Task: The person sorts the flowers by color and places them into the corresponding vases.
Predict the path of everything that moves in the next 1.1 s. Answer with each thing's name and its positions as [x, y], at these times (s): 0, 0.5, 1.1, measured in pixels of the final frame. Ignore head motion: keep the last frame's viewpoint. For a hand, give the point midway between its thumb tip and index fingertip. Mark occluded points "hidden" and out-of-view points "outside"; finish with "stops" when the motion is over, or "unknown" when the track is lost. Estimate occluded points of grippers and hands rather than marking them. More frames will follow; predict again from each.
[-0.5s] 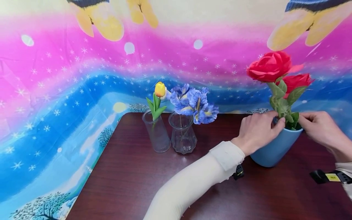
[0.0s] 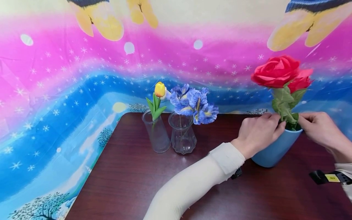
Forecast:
large red rose: [279, 85] [283, 96] [283, 96]

